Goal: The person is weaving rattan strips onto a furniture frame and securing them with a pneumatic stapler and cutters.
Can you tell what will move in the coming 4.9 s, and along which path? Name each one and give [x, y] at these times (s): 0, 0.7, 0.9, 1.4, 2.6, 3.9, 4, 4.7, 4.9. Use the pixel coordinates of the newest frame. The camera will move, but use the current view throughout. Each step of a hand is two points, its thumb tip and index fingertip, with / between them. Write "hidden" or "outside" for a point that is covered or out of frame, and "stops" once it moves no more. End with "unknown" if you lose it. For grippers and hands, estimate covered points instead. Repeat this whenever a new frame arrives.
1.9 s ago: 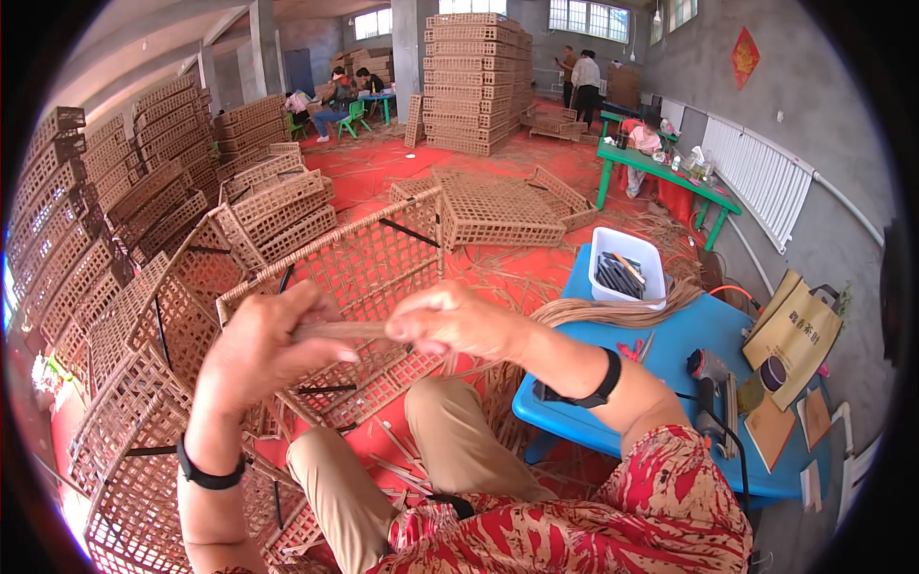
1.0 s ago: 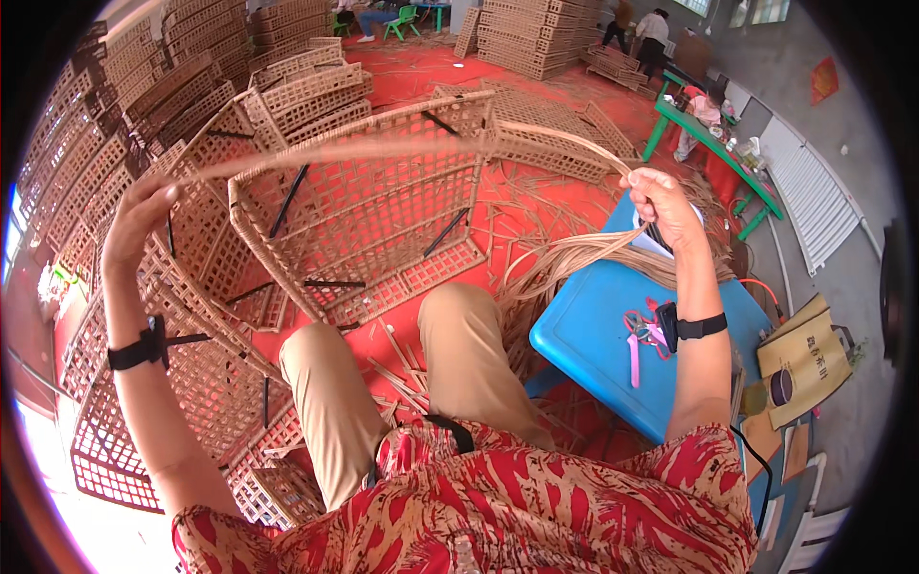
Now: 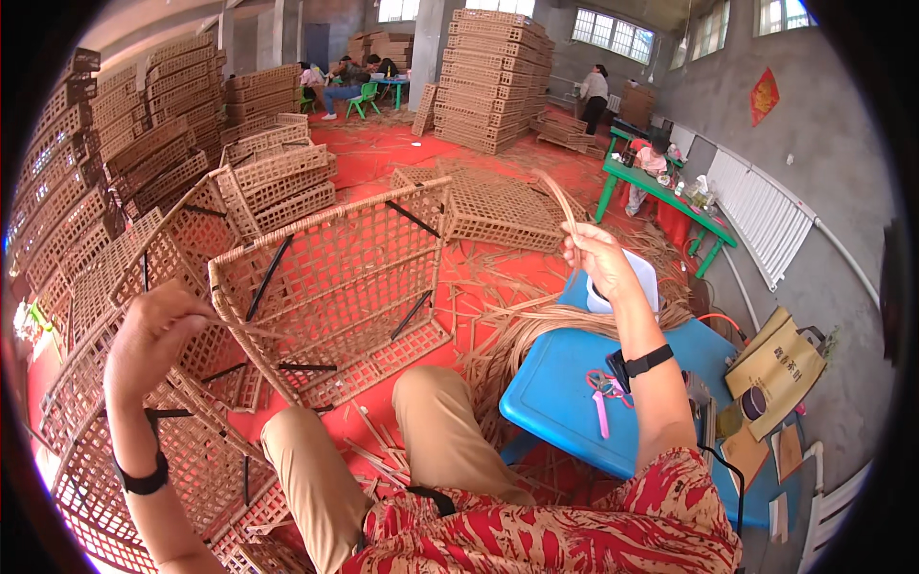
long tan rattan strip: [560, 204] [395, 326] [392, 322] [350, 353] [398, 318] [416, 385] [417, 388] [447, 399] [443, 400]
woven rattan furniture frame: [342, 287] [342, 287] [342, 287] [342, 287] [334, 290] [300, 343] [302, 351] [357, 392] [371, 388]
left hand: [198, 324]/[203, 316] [296, 366]/[301, 357] [294, 382]/[298, 378] [346, 369]/[345, 359] [235, 250]/[210, 243] [163, 405]/[144, 382] [172, 422]/[148, 399] [217, 535]/[181, 513] [205, 493]/[179, 460]
right hand: [574, 233]/[562, 230] [480, 334]/[455, 332] [492, 314]/[470, 309] [374, 356]/[352, 328] [417, 350]/[407, 355] [425, 404]/[409, 407] [427, 404]/[412, 408] [444, 403]/[436, 400] [439, 404]/[431, 402]

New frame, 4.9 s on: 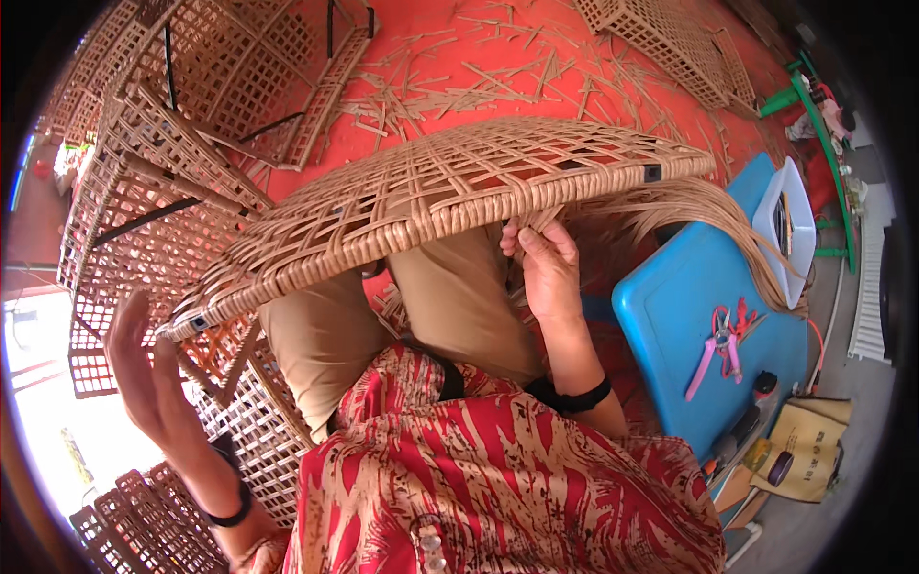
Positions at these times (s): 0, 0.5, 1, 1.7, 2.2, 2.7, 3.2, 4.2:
long tan rattan strip: [534, 225] hidden hidden [530, 195] [537, 217] [527, 225] [530, 207] [543, 202]
woven rattan furniture frame: [431, 187] [541, 168] [452, 220] [442, 201] [435, 212] [440, 216] [438, 206] [436, 227]
left hand: [163, 337]/[136, 297] [512, 209]/[514, 186] [535, 189]/[545, 188] [536, 173]/[528, 173] [524, 190]/[530, 190] [519, 176]/[534, 192] [510, 178]/[540, 178] [513, 165]/[530, 168]
right hand: [527, 229]/[516, 220] [530, 237]/[531, 227] [509, 237]/[516, 219] [509, 206]/[493, 190] [514, 187]/[501, 171] [520, 211]/[509, 195] [518, 226]/[509, 212] [523, 225]/[517, 209]

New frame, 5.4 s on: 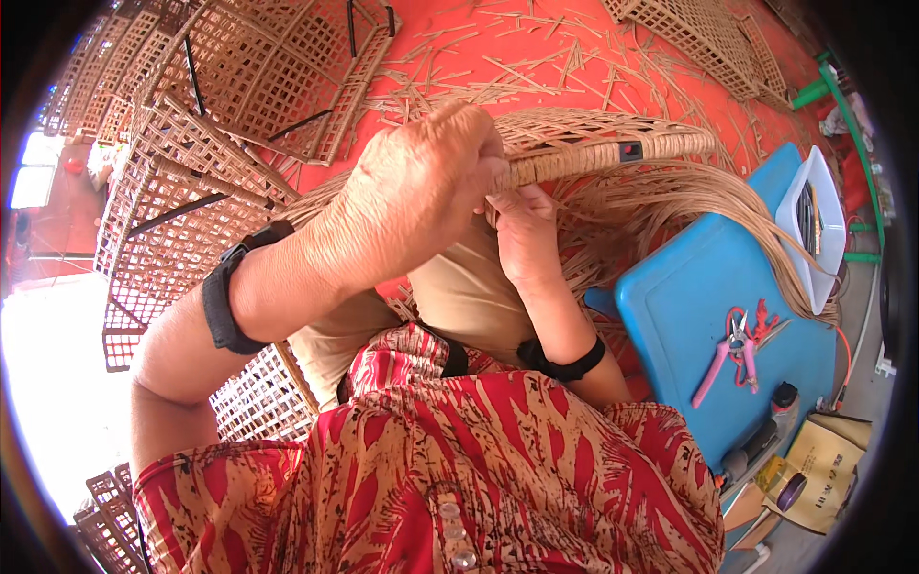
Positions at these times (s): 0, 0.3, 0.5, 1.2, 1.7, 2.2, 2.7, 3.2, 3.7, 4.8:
long tan rattan strip: [495, 212] [494, 215] [490, 218] [495, 209] [708, 336] [394, 247] [489, 269] [482, 293] hidden [459, 296]
woven rattan furniture frame: [517, 143] [510, 143] [504, 141] [360, 197] [330, 164] [336, 145] [369, 177] [379, 220] [361, 278] [364, 225]
left hand: [487, 169]/[483, 158] [482, 155]/[474, 154] [484, 158]/[472, 162] [478, 164]/[482, 151] [461, 90]/[458, 83] [516, 75]/[510, 59] [298, 167]/[305, 162] [294, 265]/[316, 249] [283, 274]/[304, 275] [302, 254]/[304, 240]
right hand: [494, 190]/[488, 194] [491, 187]/[481, 191] [490, 191]/[479, 195] [497, 182]/[486, 177] [824, 515]/[834, 489] [400, 251]/[393, 257] [361, 205]/[355, 196] [404, 253]/[392, 236] [387, 289]/[380, 261] [368, 256]/[360, 244]

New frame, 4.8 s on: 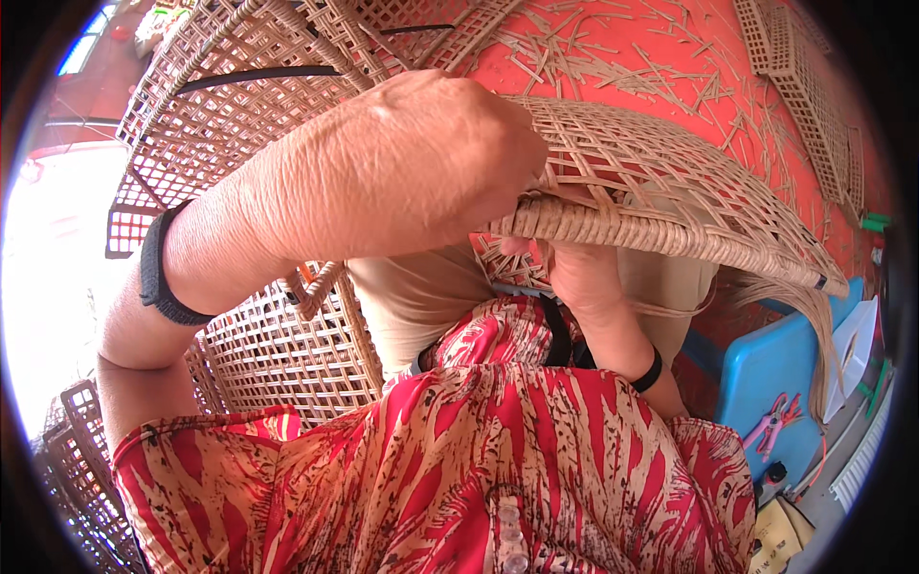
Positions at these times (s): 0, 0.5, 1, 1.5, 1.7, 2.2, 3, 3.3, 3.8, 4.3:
long tan rattan strip: [661, 310] [662, 312] [666, 293] [558, 225] [560, 217] [603, 234] [624, 280] [629, 285] [604, 259] [611, 275]
woven rattan furniture frame: [567, 179] [561, 164] [555, 149] [591, 147] [597, 133] [611, 97] [637, 142] [599, 123] [548, 114] [530, 120]
grey pneumatic stapler: [768, 482] [768, 482] [768, 482] [768, 482] [768, 482] [768, 482] [768, 482] [748, 482] [771, 490] [819, 298]
left hand: [491, 184]/[498, 165] [483, 203]/[512, 174] [502, 187]/[517, 150] [502, 148]/[525, 117] [514, 139]/[531, 107] [542, 128]/[558, 106] [525, 179]/[538, 153] [544, 194]/[555, 159] [534, 183]/[539, 172] [549, 216]/[550, 204]
right hand: [542, 212]/[519, 189] [538, 190]/[516, 192] [544, 189]/[546, 152] [679, 117]/[676, 115] [673, 97]/[667, 99] [664, 87]/[666, 88] [790, 358]/[808, 360] [754, 470]/[759, 475] [760, 490]/[770, 493] [833, 374]/[830, 340]

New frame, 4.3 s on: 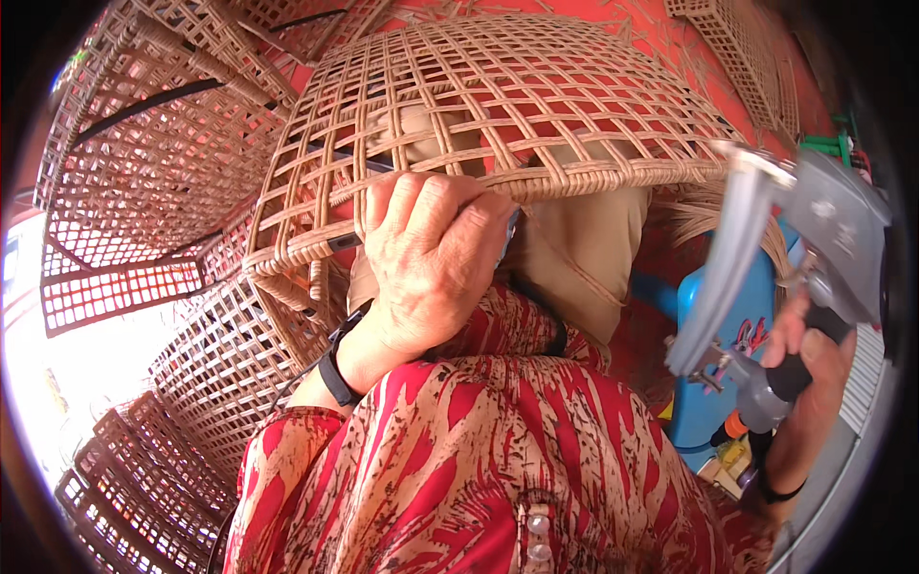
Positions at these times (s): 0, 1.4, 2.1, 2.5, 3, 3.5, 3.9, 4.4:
long tan rattan strip: [577, 268] [583, 291] [587, 289] [587, 285] [593, 285] [612, 286] [596, 278] [567, 266]
woven rattan furniture frame: [459, 112] [419, 151] [421, 147] [420, 144] [416, 145] [440, 126] [480, 114] [549, 104]
grey pneumatic stapler: [797, 273] [611, 172] [575, 165] [580, 167] [617, 165] [671, 190] [794, 254] [809, 297]
left hand: [497, 216]/[499, 205] [506, 254]/[517, 234] [511, 248]/[520, 236] [510, 257]/[514, 229] [509, 253]/[515, 233] [535, 234]/[519, 205] [506, 222]/[505, 159] [510, 197]/[511, 151]
right hand: [809, 327]/[800, 290] [747, 229]/[687, 188] [723, 189]/[700, 158] [713, 198]/[691, 154] [734, 225]/[707, 145] [742, 245]/[724, 137] [809, 297]/[800, 252] [798, 301]/[791, 275]

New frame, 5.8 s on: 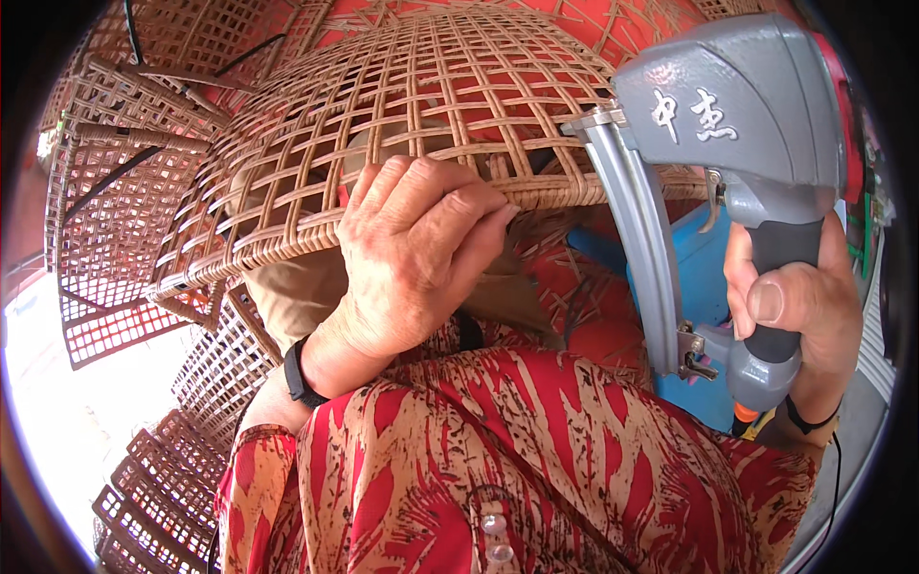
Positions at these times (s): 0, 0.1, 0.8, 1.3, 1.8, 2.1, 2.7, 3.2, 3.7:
woven rattan furniture frame: [402, 122] [400, 118] [370, 136] [362, 140] [366, 138] [370, 138] [375, 135] [365, 136] [361, 126]
grey pneumatic stapler: [725, 194] [724, 193] [695, 205] [680, 202] [681, 198] [675, 196] [679, 188] [677, 166] [701, 192]
left hand: [486, 212]/[488, 198] [493, 213]/[490, 204] [489, 224]/[494, 208] [496, 226]/[500, 211] [500, 231]/[506, 217] [500, 233]/[511, 215] [500, 229]/[514, 214] [527, 223]/[512, 159] [537, 206]/[526, 146]
right hand: [751, 288]/[734, 224] [753, 291]/[744, 236] [736, 324]/[704, 227] [733, 271]/[681, 204] [738, 257]/[710, 228] [731, 253]/[712, 227] [711, 267]/[690, 189] [714, 234]/[711, 140] [700, 280]/[708, 192]

